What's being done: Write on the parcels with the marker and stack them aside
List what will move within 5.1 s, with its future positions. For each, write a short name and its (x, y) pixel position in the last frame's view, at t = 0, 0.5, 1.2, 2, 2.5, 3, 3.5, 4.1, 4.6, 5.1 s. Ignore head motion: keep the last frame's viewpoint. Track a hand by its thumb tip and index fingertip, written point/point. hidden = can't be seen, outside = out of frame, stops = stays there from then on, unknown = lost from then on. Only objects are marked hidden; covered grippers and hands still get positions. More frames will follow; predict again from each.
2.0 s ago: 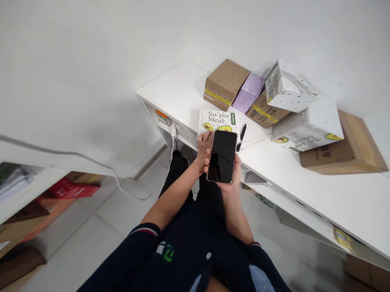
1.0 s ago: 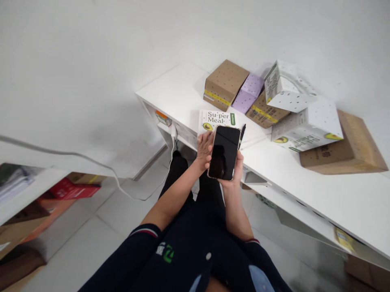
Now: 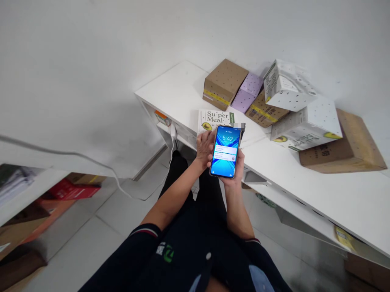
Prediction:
smartphone: (225, 152) (268, 148) (274, 159) stops
small white Super Meal avocado box: (216, 122) (216, 122) (219, 128) (176, 114) (161, 96) (182, 65) stops
black marker: (242, 134) (242, 134) (242, 134) (243, 130) (243, 126) (248, 117) (254, 114) (254, 124) (261, 128) (271, 130)
brown dotted box with yellow tape: (225, 84) (225, 84) (225, 84) (225, 84) (225, 84) (225, 84) (226, 80) (209, 101) (223, 121) (228, 129)
left hand: (220, 141)/(222, 134) (224, 142)/(224, 135) (217, 136)/(216, 127) (165, 125)/(160, 126) (172, 117)/(151, 99) (199, 82)/(187, 68) (234, 89)/(226, 84) (211, 125)/(205, 105) (198, 127)/(200, 122) (205, 127)/(202, 118)
right hand: (237, 146)/(218, 142) (262, 152)/(270, 147) (254, 146)/(261, 141) (241, 142)/(239, 135) (240, 142)/(238, 137) (241, 142)/(238, 136) (242, 141)/(239, 136) (243, 142)/(241, 135) (250, 143)/(254, 135) (251, 142)/(250, 137)

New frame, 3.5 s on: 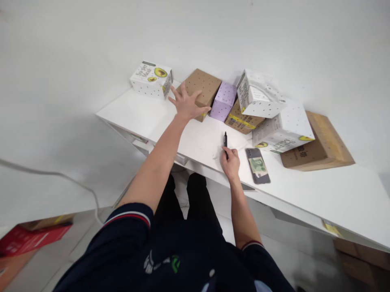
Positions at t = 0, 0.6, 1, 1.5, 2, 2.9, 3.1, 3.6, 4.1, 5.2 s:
black marker: (225, 144) (227, 148) (234, 147) (243, 151) (239, 150) (241, 155) (241, 157) (252, 161) (245, 158) (240, 155)
brown dotted box with yellow tape: (199, 93) (183, 119) (201, 138) (207, 146) (205, 140) (204, 135) (206, 135) (212, 136) (207, 135) (211, 134)
left hand: (209, 102)/(200, 96) (189, 143)/(180, 123) (174, 151)/(176, 143) (180, 150)/(177, 139) (182, 151)/(177, 137) (186, 154)/(179, 143) (182, 151)/(176, 140) (182, 154)/(179, 141) (182, 154)/(174, 138) (185, 156)/(181, 144)
right hand: (225, 154)/(222, 148) (226, 154)/(224, 147) (233, 154)/(237, 145) (234, 155)/(232, 149) (232, 155)/(229, 152) unknown

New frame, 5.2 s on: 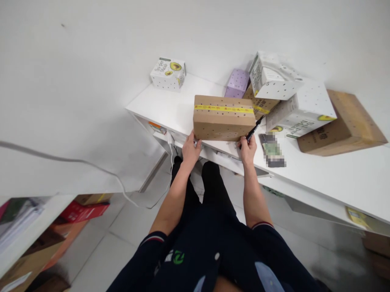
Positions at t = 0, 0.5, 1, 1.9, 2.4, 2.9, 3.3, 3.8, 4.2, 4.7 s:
black marker: (253, 130) (256, 130) (257, 133) (271, 127) (262, 130) (275, 131) (284, 125) (233, 102) (227, 107) (227, 109)
brown dotted box with yellow tape: (224, 118) (225, 118) (225, 118) (225, 118) (223, 128) (223, 126) (220, 121) stops
left hand: (200, 140)/(196, 130) (203, 140)/(195, 128) (210, 126)/(203, 113) (194, 114)/(191, 100) (198, 128)/(199, 120) (205, 140)/(201, 132) (204, 134)/(200, 126) stops
right hand: (243, 137)/(244, 139) (245, 136)/(245, 134) (248, 135)/(251, 129) (256, 134)/(257, 127) (254, 137)/(250, 140) (272, 137)/(277, 126) (295, 130)/(274, 112) (238, 93)/(225, 97) (219, 102)/(217, 109) (216, 106)/(214, 114)

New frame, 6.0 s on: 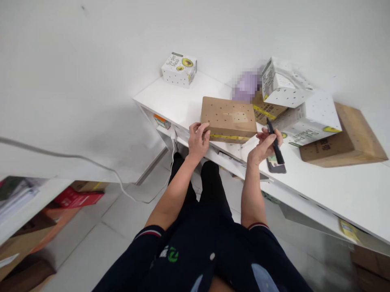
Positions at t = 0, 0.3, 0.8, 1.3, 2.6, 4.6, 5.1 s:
smartphone: (275, 159) (275, 159) (275, 159) (275, 159) (275, 159) (201, 149) (202, 145)
black marker: (275, 142) (265, 144) (252, 148) (240, 142) stops
brown dotted box with yellow tape: (229, 120) (229, 120) (222, 120) stops
left hand: (209, 132)/(208, 125) (209, 133)/(207, 125) (201, 133)/(197, 122) stops

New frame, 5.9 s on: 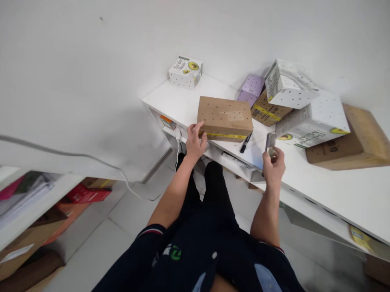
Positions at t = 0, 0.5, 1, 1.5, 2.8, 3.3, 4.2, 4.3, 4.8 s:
smartphone: (271, 148) (278, 158) (279, 161) stops
black marker: (246, 143) (246, 143) (246, 143) (246, 143) (246, 143) (246, 143) (249, 141) (249, 140) (253, 140)
brown dotted box with yellow tape: (225, 118) (224, 119) (193, 110) (164, 87) (164, 81) stops
small purple box: (251, 89) (251, 89) (251, 89) (251, 89) (251, 85) (232, 109) (215, 130) stops
left hand: (206, 133)/(203, 123) (206, 134)/(203, 123) (187, 132)/(177, 124) (172, 105)/(163, 95) (247, 97)/(245, 84) (217, 126)/(213, 102) (193, 131)/(191, 131) (194, 133)/(192, 132) (206, 142)/(192, 130)
right hand: (265, 153)/(271, 148) (268, 154)/(276, 150) (216, 117)/(216, 110) (231, 131)/(232, 126) (254, 141)/(251, 141) (256, 142)/(255, 141) (251, 144)/(249, 134) (248, 144)/(243, 135) (253, 144)/(249, 134)

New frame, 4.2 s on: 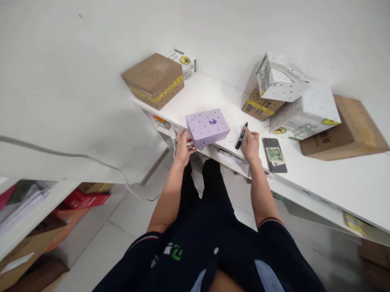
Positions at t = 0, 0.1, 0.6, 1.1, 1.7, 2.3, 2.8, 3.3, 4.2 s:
black marker: (241, 136) (242, 135) (245, 135) (244, 136) (244, 135) (245, 134) (257, 136) (242, 113) (218, 114)
left hand: (186, 129)/(185, 129) (188, 131)/(186, 131) (200, 140)/(186, 128) (201, 146)/(199, 131) (203, 141)/(184, 118) (198, 132)/(186, 122) (199, 129)/(188, 123) unknown
right hand: (246, 139)/(244, 129) (243, 139)/(238, 130) (248, 140)/(243, 130) (247, 139)/(243, 130) (247, 139)/(243, 130) (247, 138)/(245, 130) (250, 131)/(253, 134) (232, 109)/(232, 109) (205, 114)/(207, 120)

